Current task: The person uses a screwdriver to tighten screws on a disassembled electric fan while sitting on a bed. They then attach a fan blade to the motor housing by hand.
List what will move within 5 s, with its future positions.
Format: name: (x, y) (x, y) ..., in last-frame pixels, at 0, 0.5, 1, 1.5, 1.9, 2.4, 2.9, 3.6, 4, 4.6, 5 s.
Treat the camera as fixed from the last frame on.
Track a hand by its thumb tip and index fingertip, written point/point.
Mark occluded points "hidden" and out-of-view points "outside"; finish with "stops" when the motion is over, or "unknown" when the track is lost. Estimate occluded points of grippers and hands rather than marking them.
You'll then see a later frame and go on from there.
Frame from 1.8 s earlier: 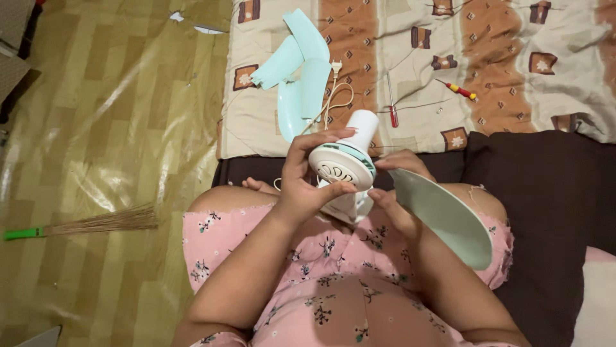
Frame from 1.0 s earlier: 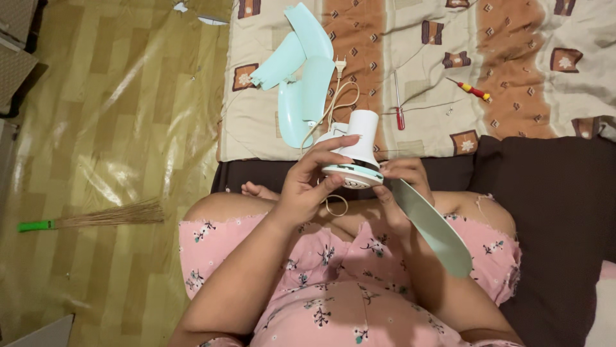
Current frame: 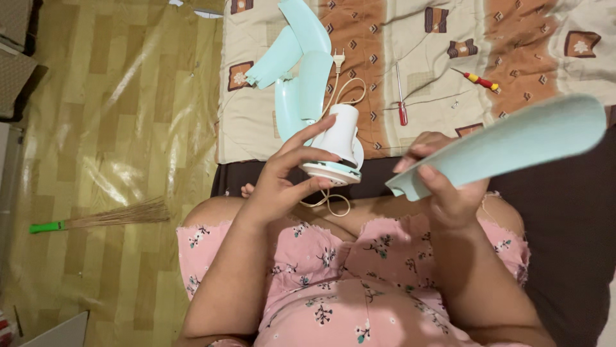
white fan motor housing with cord: (335, 150) (332, 148) (331, 151) (331, 153) (324, 143) (328, 150) (324, 154) (327, 154) (328, 154) (328, 157) (328, 152)
mint green fan blade: (502, 147) (458, 154) (463, 186) (463, 180) (444, 118) (460, 165) (450, 187) (444, 156) (451, 204) (438, 216) (449, 175)
left hand: (330, 186)/(333, 161) (329, 183)/(333, 159) (332, 186)/(336, 161) (334, 188)/(337, 165) (331, 169)/(329, 145) (337, 186)/(332, 157) (347, 187)/(318, 157) (344, 186)/(319, 149) (347, 186)/(323, 152) (348, 199)/(324, 156) (349, 189)/(324, 146)
right hand: (425, 173)/(428, 151) (401, 160)/(407, 149) (405, 183)/(397, 180) (397, 187)/(397, 177) (389, 145)/(398, 127) (390, 175)/(393, 167) (381, 186)/(384, 177) (396, 170)/(398, 164) (385, 194)/(383, 185) (374, 197)/(374, 187) (381, 169)/(386, 163)

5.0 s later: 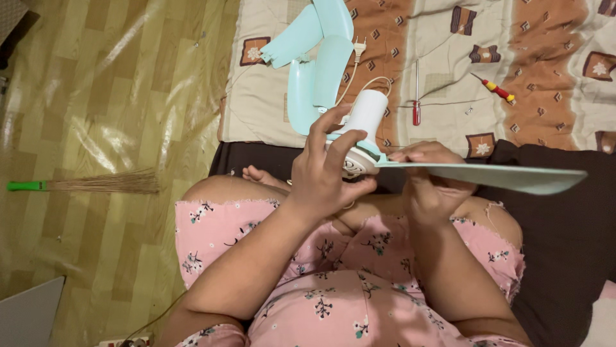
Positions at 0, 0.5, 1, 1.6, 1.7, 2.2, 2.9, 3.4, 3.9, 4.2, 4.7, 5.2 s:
white fan motor housing with cord: (360, 138) (365, 136) (370, 137) (367, 136) (367, 136) (366, 135) (364, 133) (373, 135) (383, 140) (373, 138) (374, 141) (376, 147)
mint green fan blade: (485, 174) (495, 157) (492, 162) (486, 171) (482, 181) (481, 176) (479, 161) (426, 135) (332, 114) (306, 99) (297, 106) (282, 113)
left hand: (374, 179)/(361, 131) (385, 177)/(365, 122) (373, 172)/(375, 140) (369, 167)/(370, 144) (369, 168)/(366, 146) (367, 167)/(362, 146) (366, 166)/(360, 148) (357, 169)/(350, 146) (352, 167)/(352, 150) (348, 160)/(344, 139) (352, 163)/(350, 126) (358, 173)/(361, 157)
right hand: (412, 161)/(418, 156) (418, 154)/(425, 149) (417, 161)/(424, 155) (411, 168)/(415, 161) (415, 176)/(412, 166) (369, 173)/(389, 150) (374, 168)/(390, 155) (383, 171)/(391, 151) (372, 173)/(389, 152) (377, 170)/(392, 153) (378, 170)/(392, 158) (374, 178)/(386, 164)

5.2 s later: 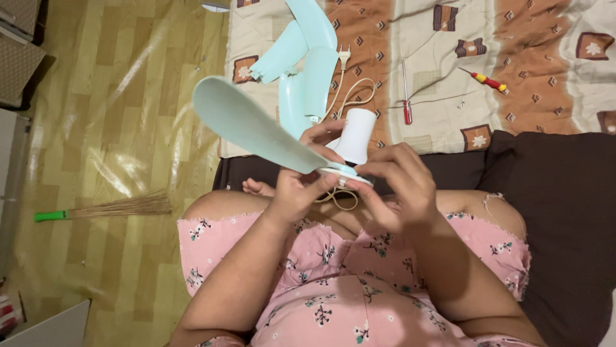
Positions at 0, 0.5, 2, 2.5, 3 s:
white fan motor housing with cord: (352, 151) (345, 148) (335, 141) (338, 147) (339, 152)
mint green fan blade: (258, 127) (238, 128) (237, 113) (243, 109) (247, 112)
mint green fan blade: (319, 82) (319, 82) (325, 79) (472, 5) (413, 93)
left hand: (337, 178)/(340, 162) (319, 170)/(325, 156) (315, 161)/(321, 144) (321, 162)/(326, 139) (325, 166)/(326, 130)
right hand: (354, 182)/(363, 167) (345, 186)/(365, 162) (327, 83)/(338, 86) (475, 26)/outside (408, 106)/(417, 85)

